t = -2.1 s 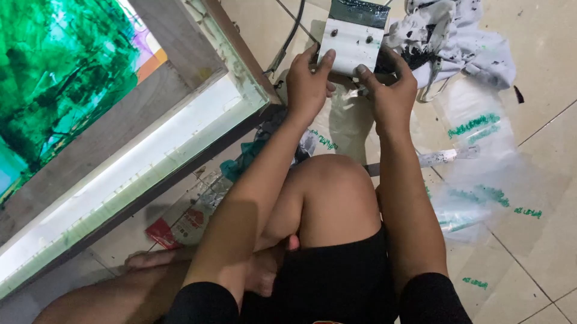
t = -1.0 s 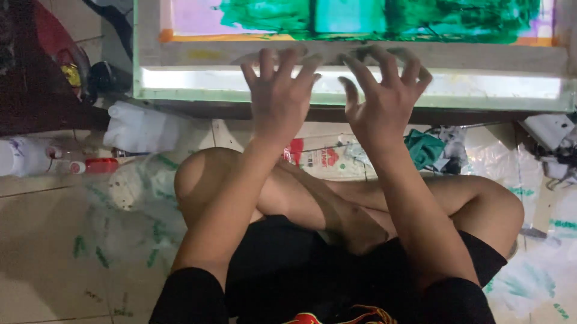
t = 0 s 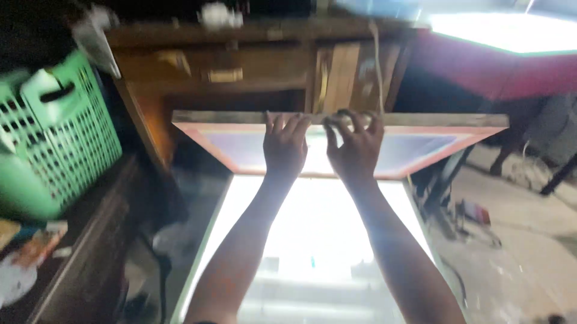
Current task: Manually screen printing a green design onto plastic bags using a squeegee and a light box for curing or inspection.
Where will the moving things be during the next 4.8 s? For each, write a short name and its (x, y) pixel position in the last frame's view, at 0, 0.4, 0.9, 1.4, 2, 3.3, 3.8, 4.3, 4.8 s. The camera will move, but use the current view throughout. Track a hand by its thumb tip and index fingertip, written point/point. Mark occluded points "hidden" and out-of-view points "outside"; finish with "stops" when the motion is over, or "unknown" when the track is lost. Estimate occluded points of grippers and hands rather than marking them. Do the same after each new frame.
wooden screen printing frame: (329, 144) (326, 120) (325, 113) (328, 115) hidden hidden hidden hidden hidden
clear plastic bag with green print: (314, 263) (314, 263) (314, 263) (314, 263) (314, 263) (328, 271) outside outside outside
left hand: (301, 133)/(309, 121) (303, 97)/(311, 65) (301, 90)/(313, 57) (284, 122)/(292, 91) (290, 286)/(289, 263) (299, 307)/(320, 307) outside/(339, 319) outside outside
right hand: (329, 126)/(329, 122) (334, 101)/(327, 63) (341, 89)/(335, 52) (360, 117)/(369, 82) (334, 279)/(338, 259) (353, 279)/(362, 288) outside outside outside

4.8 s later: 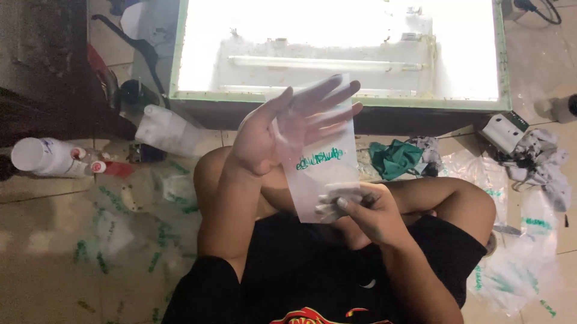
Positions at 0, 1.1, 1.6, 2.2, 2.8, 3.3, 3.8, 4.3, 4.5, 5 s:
clear plastic bag with green print: (320, 155) (338, 170) (326, 173) (339, 174) (331, 148) (322, 136) (390, 137) (433, 145) (439, 147) (424, 151)
left hand: (291, 89)/(341, 79) (307, 110)/(361, 99) (293, 111)/(350, 97) (310, 108)/(364, 93) (296, 75)/(329, 67) (298, 97)/(294, 58) (351, 116)/(361, 89) (396, 141)/(405, 104) (402, 144)/(411, 106) (377, 147)/(393, 108)
right hand: (339, 203)/(329, 197) (351, 217)/(348, 220) (347, 225)/(338, 220) (356, 222)/(347, 214) (352, 200)/(348, 176) (349, 179)/(355, 149) (424, 166)/(433, 156) (446, 173)/(463, 150) (449, 175)/(470, 148) (433, 182)/(463, 149)

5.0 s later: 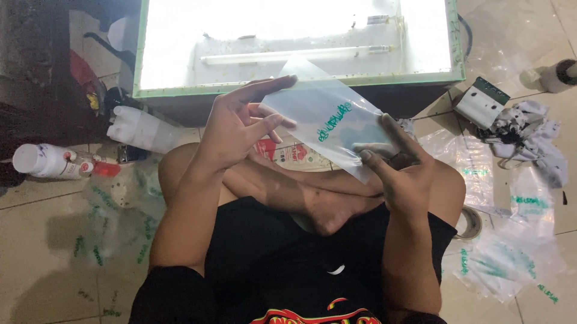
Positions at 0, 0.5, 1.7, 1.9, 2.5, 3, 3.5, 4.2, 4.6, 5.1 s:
clear plastic bag with green print: (334, 120) (330, 101) (316, 136) (316, 131) (315, 110) (289, 123) (225, 151) (60, 207) (32, 271) (72, 295)
left hand: (281, 118)/(290, 79) (272, 86)/(273, 71) (311, 140)/(307, 97) (309, 126)/(311, 90) (306, 95)/(308, 55) (273, 98)/(284, 82) (181, 134)/(186, 133) (17, 200)/(36, 201) (6, 277)/(21, 266) (64, 298)/(73, 296)
right hand: (358, 153)/(386, 117) (355, 142)/(363, 113) (334, 164)/(309, 160) (330, 167)/(306, 164) (320, 159)/(300, 155) (325, 161)/(318, 156) (290, 149)/(304, 128) (148, 193)/(149, 162) (92, 243)/(84, 236) (101, 277)/(96, 270)

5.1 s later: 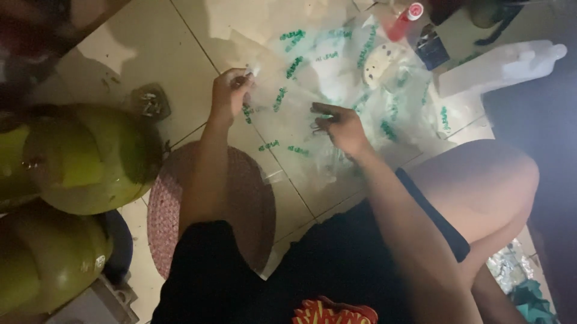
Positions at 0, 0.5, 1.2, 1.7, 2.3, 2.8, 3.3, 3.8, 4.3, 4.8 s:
left hand: (255, 74)/(251, 75) (240, 88)/(240, 87) (338, 108)/(339, 103) (497, 134)/(495, 135) outside outside outside outside stops
right hand: (313, 122)/(312, 106) (318, 122)/(325, 102) (346, 127)/(342, 114) (479, 161)/(492, 143) outside outside outside outside outside outside

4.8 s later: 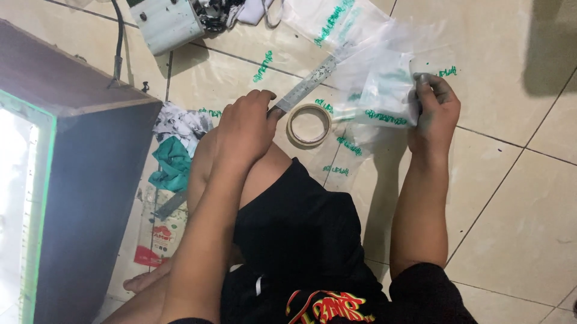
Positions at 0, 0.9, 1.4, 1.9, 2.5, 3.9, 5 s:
clear plastic bag with green print: (383, 101) (365, 100) stops
clear plastic bag with green print: (333, 22) (331, 23) (326, 20) (303, 50) (293, 87) stops
clear plastic bag with green print: hidden hidden hidden (336, 13) (342, 17) (362, 60) (349, 71)
clear plastic bag with green print: (444, 73) (444, 73) (444, 73) (444, 73) (444, 73) (444, 73) (460, 65)
right hand: (424, 80)/(419, 77) (359, 29)/(368, 9) (350, 9)/outside (329, 48)/(331, 34) (361, 12)/(369, 15) (385, 53)/(390, 42) (466, 98)/(474, 92)

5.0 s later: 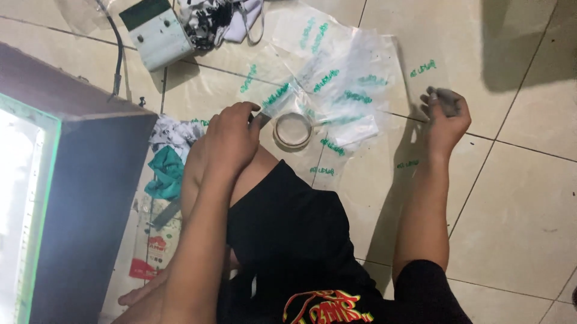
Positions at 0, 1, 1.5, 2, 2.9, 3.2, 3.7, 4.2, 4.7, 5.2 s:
clear plastic bag with green print: (423, 69) (363, 167) (342, 148) (331, 128) (289, 110) (254, 134) (202, 165) (221, 168) (115, 279) outside
left hand: (257, 117)/(257, 109) (359, 153)/(350, 120) (316, 111)/(320, 113) (278, 97)/(271, 99) (271, 96)/(285, 84) (238, 117)/(250, 107) (204, 152)/(221, 139) (176, 190)/(199, 158) (80, 306)/(85, 290) outside
right hand: (431, 97)/(437, 91) (389, 154)/(387, 154) (375, 140)/(376, 139) (359, 128)/(359, 117) (315, 131)/(325, 108) (281, 142)/(292, 117) (321, 103)/(313, 112) (271, 154)/(275, 143) (180, 216)/(171, 204) (14, 310)/(19, 301)

